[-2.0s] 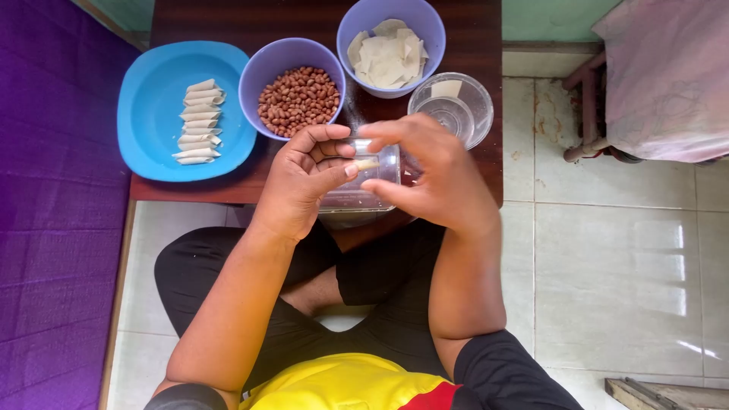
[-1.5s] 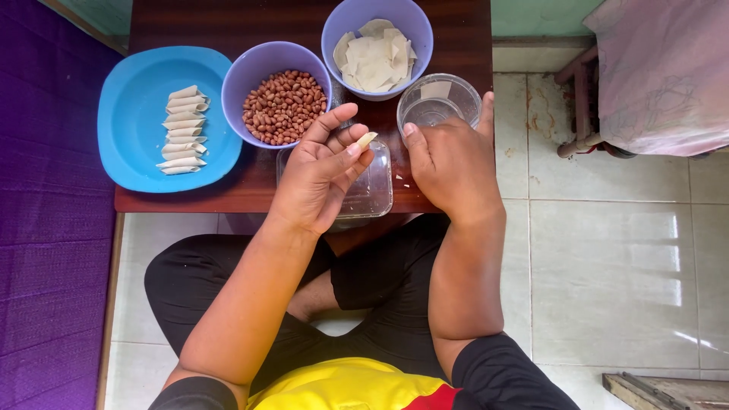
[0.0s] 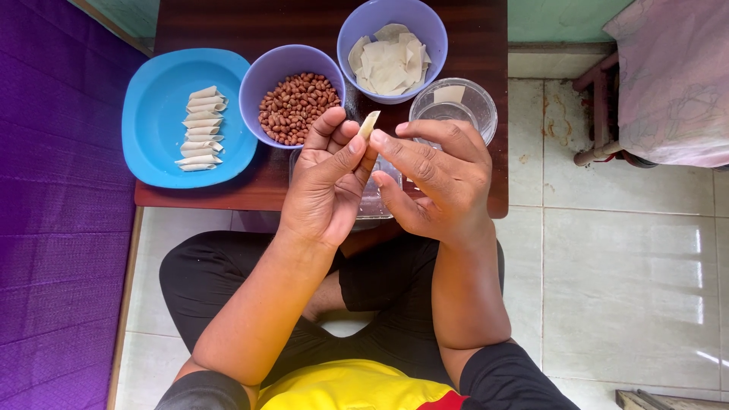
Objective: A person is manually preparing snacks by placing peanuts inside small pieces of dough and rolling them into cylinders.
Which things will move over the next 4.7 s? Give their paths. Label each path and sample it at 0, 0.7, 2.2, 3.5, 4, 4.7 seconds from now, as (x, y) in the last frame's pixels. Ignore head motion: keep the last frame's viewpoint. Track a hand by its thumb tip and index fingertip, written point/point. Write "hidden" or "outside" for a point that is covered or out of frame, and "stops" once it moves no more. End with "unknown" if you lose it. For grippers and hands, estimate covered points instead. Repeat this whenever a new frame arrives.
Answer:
small rolled dough cylinder: (367, 126) (366, 130) (401, 172) (389, 181) (384, 180) (347, 190)
left hand: (356, 140)/(339, 116) (353, 140)/(337, 116) (393, 191)/(381, 156) (372, 180)/(368, 144) (375, 182)/(363, 143) (349, 197)/(331, 156)
right hand: (377, 165)/(372, 135) (401, 147)/(406, 124) (385, 187)/(402, 153) (383, 182)/(383, 189) (377, 180)/(374, 182) (348, 200)/(345, 190)

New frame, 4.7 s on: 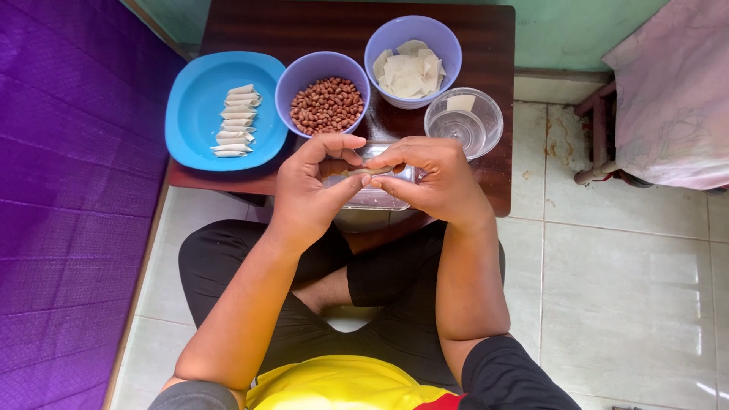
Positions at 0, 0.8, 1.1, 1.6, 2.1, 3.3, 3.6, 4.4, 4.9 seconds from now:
small rolled dough cylinder: (374, 171) (314, 251) (308, 273) (303, 322) (300, 368) (297, 384) (333, 382) (409, 316) (380, 269)
left hand: (374, 179)/(361, 141) (307, 258)/(302, 217) (304, 279)/(299, 237) (304, 322)/(304, 269) (304, 360)/(310, 304) (306, 381)/(306, 330) (342, 390)/(342, 344) (416, 327)/(415, 307) (382, 275)/(384, 264)
right hand: (374, 180)/(373, 169) (314, 254)/(299, 258) (306, 277)/(291, 277) (294, 330)/(283, 341) (285, 385)/(277, 398) (286, 402)/outside (329, 395)/(323, 407) (413, 316)/(411, 324) (383, 270)/(381, 278)

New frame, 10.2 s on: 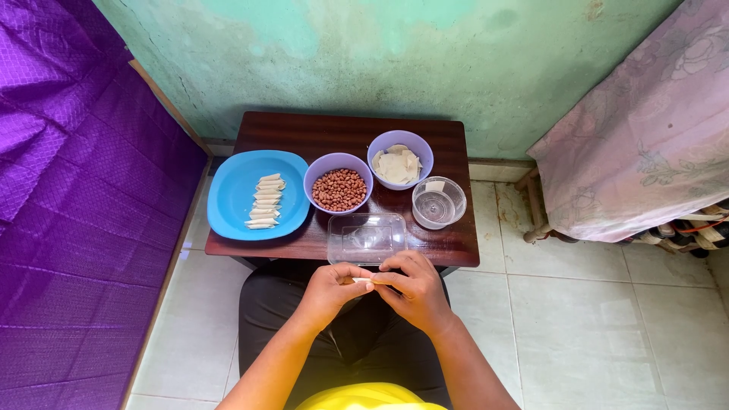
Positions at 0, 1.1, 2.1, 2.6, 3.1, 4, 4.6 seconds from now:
small rolled dough cylinder: (370, 280) (374, 283) (444, 286) (449, 288) (441, 282) (382, 281) (353, 275)
left hand: (370, 292)/(369, 279) (375, 291)/(375, 282) (438, 292)/(437, 285) (441, 293)/(442, 287) (434, 285)/(435, 285) (383, 287)/(381, 269) (354, 281)/(352, 263)
right hand: (375, 277)/(375, 281) (379, 280)/(380, 284) (448, 285)/(452, 290) (450, 290)/(451, 288) (442, 286)/(447, 277) (385, 281)/(384, 282) (354, 274)/(353, 275)

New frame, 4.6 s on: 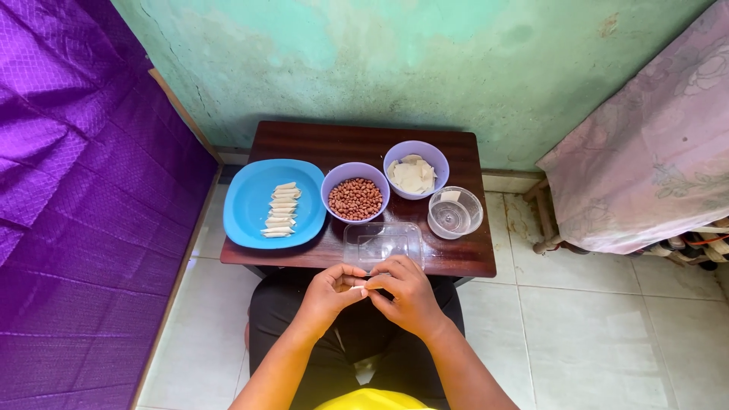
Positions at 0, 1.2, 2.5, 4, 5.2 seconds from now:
small rolled dough cylinder: (366, 287) (363, 285) (363, 287) (341, 277) (258, 223)
left hand: (366, 293)/(364, 275) (365, 293)/(364, 274) (365, 292)/(362, 272) (324, 281)/(319, 263) (215, 270)/(232, 259)
right hand: (368, 287)/(367, 288) (366, 285)/(365, 288) (365, 286)/(363, 286) (343, 275)/(342, 273) (266, 224)/(263, 221)

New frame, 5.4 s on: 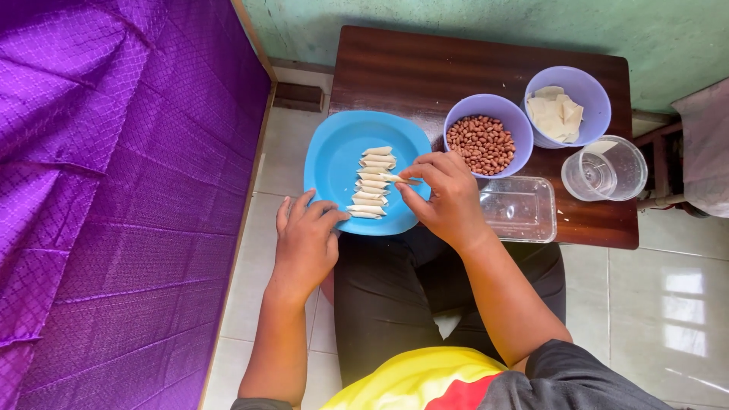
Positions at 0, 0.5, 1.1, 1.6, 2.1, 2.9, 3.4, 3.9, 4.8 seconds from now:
small rolled dough cylinder: (395, 179) (381, 178) (371, 163) (375, 144) (377, 146) (377, 151) (384, 148) stops
left hand: (327, 230)/(347, 220) (375, 183)/(380, 168) (367, 162)/(369, 158) (364, 146)/(365, 140) (361, 139)/(365, 137) (360, 144)/(364, 144) (351, 149)/(360, 141) (360, 199)/(359, 163) (500, 333)/(505, 276)
right hand: (400, 178)/(400, 174) (383, 181)/(383, 175) (381, 166)/(378, 161) (381, 147)/(384, 142) (383, 143)/(385, 142) (386, 144)/(389, 145) (391, 137)/(387, 130) (412, 170)/(402, 168) (588, 347)/(586, 339)

